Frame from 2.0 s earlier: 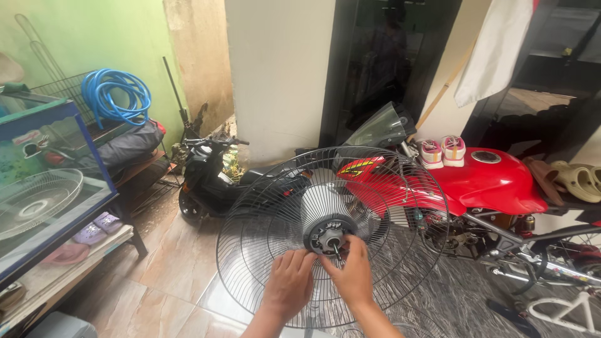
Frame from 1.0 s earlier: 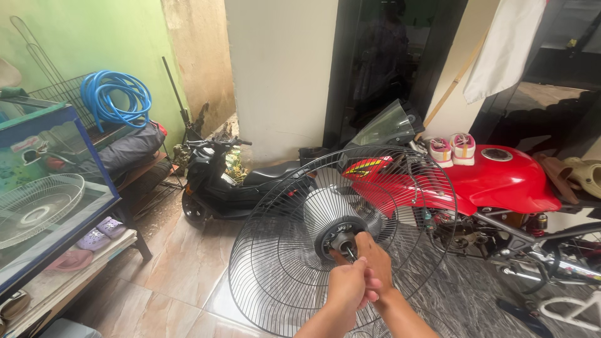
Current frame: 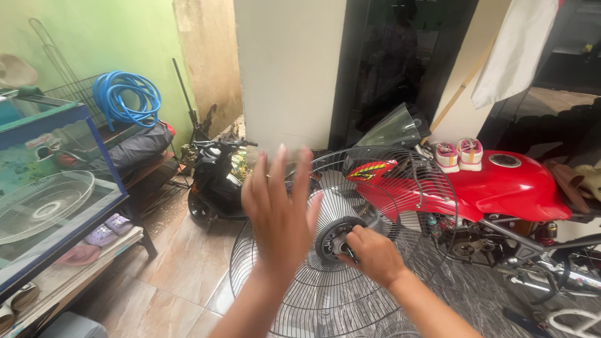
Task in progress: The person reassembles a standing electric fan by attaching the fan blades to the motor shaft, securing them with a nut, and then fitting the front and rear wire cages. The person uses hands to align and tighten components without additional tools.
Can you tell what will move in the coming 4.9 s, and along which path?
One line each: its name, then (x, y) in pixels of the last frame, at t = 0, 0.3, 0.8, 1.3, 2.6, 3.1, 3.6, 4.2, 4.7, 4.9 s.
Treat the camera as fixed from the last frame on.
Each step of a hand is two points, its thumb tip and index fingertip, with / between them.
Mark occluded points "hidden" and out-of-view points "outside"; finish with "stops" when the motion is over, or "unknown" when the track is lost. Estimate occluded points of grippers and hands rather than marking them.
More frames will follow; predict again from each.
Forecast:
standing fan with black rear wire cage: (338, 235) (340, 235) (345, 236) (344, 227) (341, 219) (341, 219) (339, 221) stops
grey plastic lock nut: (343, 244) (344, 244) (350, 243) (349, 234) stops
left hand: (315, 194)/(301, 163) (310, 174)/(306, 166) (308, 180)/(316, 164) (315, 163)/(322, 154) (307, 158)/(310, 152) (308, 155)/(311, 150) (308, 161)/(311, 153) (308, 162)/(310, 154) (309, 164)/(318, 132) (308, 164)/(319, 133)
right hand: (342, 256)/(352, 241) (361, 252)/(346, 234) (338, 253)/(364, 232) (338, 241)/(354, 227) (341, 242)/(351, 218) (339, 240)/(353, 226) (335, 232)/(357, 230) (336, 247)/(356, 225) (349, 246)/(344, 226) (351, 247)/(355, 229)

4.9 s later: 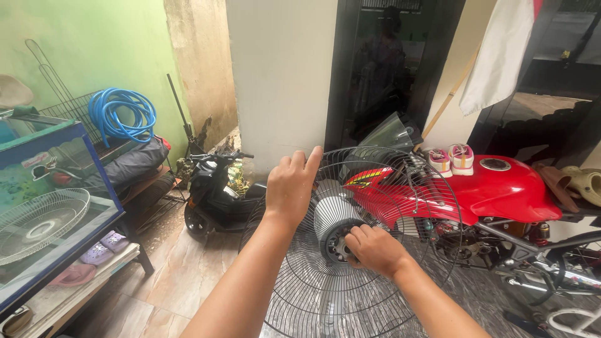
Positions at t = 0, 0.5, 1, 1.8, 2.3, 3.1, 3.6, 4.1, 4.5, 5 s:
standing fan with black rear wire cage: (342, 238) (338, 240) (343, 251) (349, 265) (347, 273) (341, 253) (341, 239) (342, 238) (344, 238) (344, 244)
grey plastic lock nut: (345, 246) (344, 252) (350, 262) (354, 272) (352, 278) (347, 261) (346, 250) (348, 249) (351, 248) (355, 253)
left hand: (307, 178)/(317, 147) (303, 177)/(315, 154) (310, 191)/(312, 165) (363, 287)/(375, 290) (361, 286)/(367, 301) (356, 270)/(361, 285) (355, 264)/(359, 273) (359, 258)/(361, 270) (363, 257)/(369, 270) (357, 274)/(362, 270)
right hand: (352, 260)/(355, 241) (345, 263)/(355, 247) (370, 257)/(367, 236) (390, 195)/(387, 185) (386, 227)/(379, 215) (367, 166)/(376, 165) (364, 147)/(370, 151) (370, 149)/(376, 152) (377, 163)/(382, 149) (399, 194)/(395, 150)

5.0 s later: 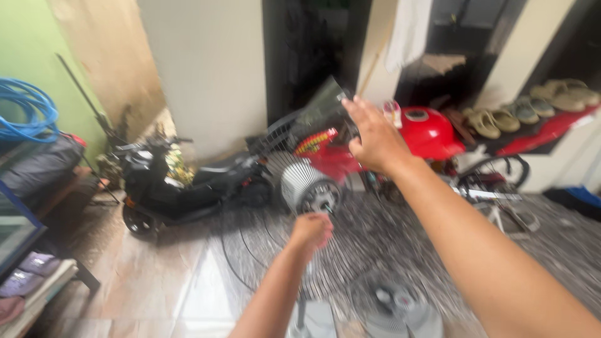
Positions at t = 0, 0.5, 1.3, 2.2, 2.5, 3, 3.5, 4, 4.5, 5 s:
standing fan with black rear wire cage: (316, 195) (315, 190) (313, 192) (280, 316) stops
left hand: (327, 222)/(330, 217) (315, 211)/(321, 209) (290, 231)/(298, 196) (333, 243)/(342, 216) (400, 251)/(408, 233) (484, 265)/(481, 259) (504, 247)/(499, 246) (478, 233)/(473, 228) (454, 244)/(452, 239) (439, 278)/(437, 274)
right hand: (357, 140)/(347, 100) (393, 161)/(384, 141) (324, 217)/(325, 196) (369, 221)/(356, 201) (424, 232)/(424, 222) (498, 248)/(502, 242) (519, 244)/(520, 241) (497, 238)/(496, 235) (474, 244)/(474, 243) (468, 281)/(467, 281)

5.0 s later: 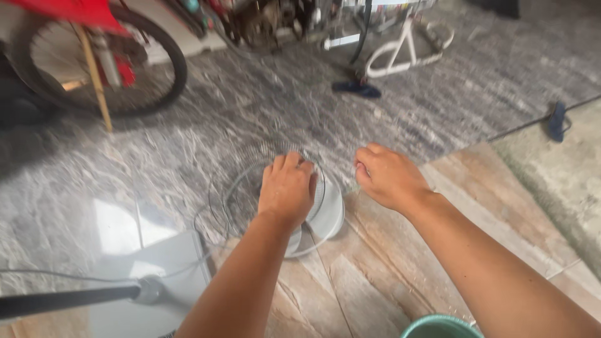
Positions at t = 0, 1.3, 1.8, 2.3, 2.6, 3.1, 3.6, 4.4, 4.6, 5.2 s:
grey three-blade fan propeller: (315, 214) (315, 214) (303, 215) (320, 215) (355, 223) (361, 219) (343, 214) (405, 168) outside hidden
front wire cage with logo badge: (254, 195) (254, 195) (271, 200) (275, 219) (274, 226) (267, 278) (267, 278) (267, 278) hidden hidden
left hand: (314, 177)/(312, 171) (311, 262)/(304, 252) (303, 249)/(303, 240) (282, 247)/(282, 238) (277, 252)/(276, 246) (306, 237)/(299, 215) (318, 188)/(298, 166) (333, 93)/(327, 106) outside unknown
right hand: (362, 167)/(362, 167) (349, 235)/(348, 231) (339, 229)/(341, 223) (363, 221)/(374, 218) (402, 203)/(406, 200) (409, 170)/(410, 168) (388, 139)/(387, 133) (510, 15)/(492, 16) outside unknown

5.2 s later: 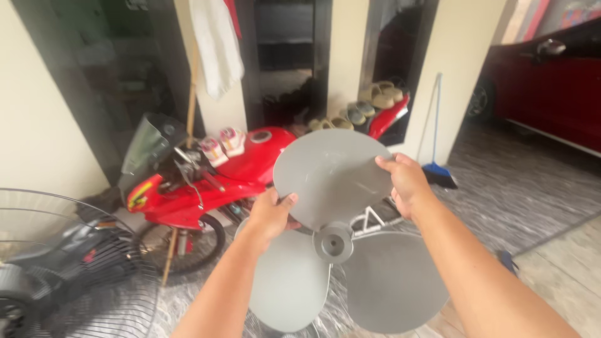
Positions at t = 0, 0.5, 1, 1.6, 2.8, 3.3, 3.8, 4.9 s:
standing fan with black rear wire cage: (38, 286) (38, 286) (38, 286) (38, 286) (38, 286) (38, 286) (57, 301) (27, 299)
grey three-blade fan propeller: (333, 243) (320, 252) (272, 262) (156, 293) (76, 325) (90, 324) outside (91, 331)
left hand: (293, 196)/(295, 197) (276, 205)/(274, 205) (216, 214)/(216, 210) (45, 259)/(55, 256) outside outside/(7, 290) outside outside
right hand: (380, 158)/(382, 156) (364, 157)/(359, 158) (303, 157)/(300, 157) (176, 178)/(174, 176) (87, 333)/(106, 291) outside/(103, 298) outside/(115, 310) outside/(92, 307)

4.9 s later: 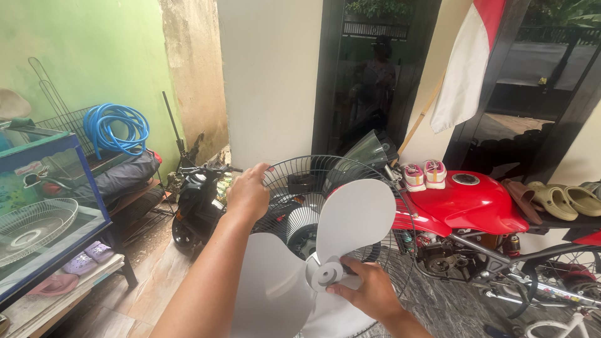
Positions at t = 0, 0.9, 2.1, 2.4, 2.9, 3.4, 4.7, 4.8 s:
standing fan with black rear wire cage: (305, 230) (305, 241) (314, 233) (314, 233) (314, 233) (314, 233) (272, 240) (271, 238)
grey three-blade fan propeller: (326, 273) (321, 282) (337, 287) (335, 286) (339, 282) (347, 276) (369, 292) (366, 295)
left hand: (261, 188)/(267, 167) (257, 188)/(265, 167) (326, 269)/(326, 269) (334, 275)/(336, 269) (342, 264)/(346, 277) (342, 264)/(339, 281) (296, 197)/(298, 166) (297, 198)/(302, 169)
right hand: (330, 291)/(340, 258) (330, 298)/(341, 264) (350, 296)/(350, 267) (348, 296)/(349, 266) (353, 291)/(360, 266) (342, 290)/(364, 264) (364, 299)/(380, 289) (360, 302)/(377, 293)

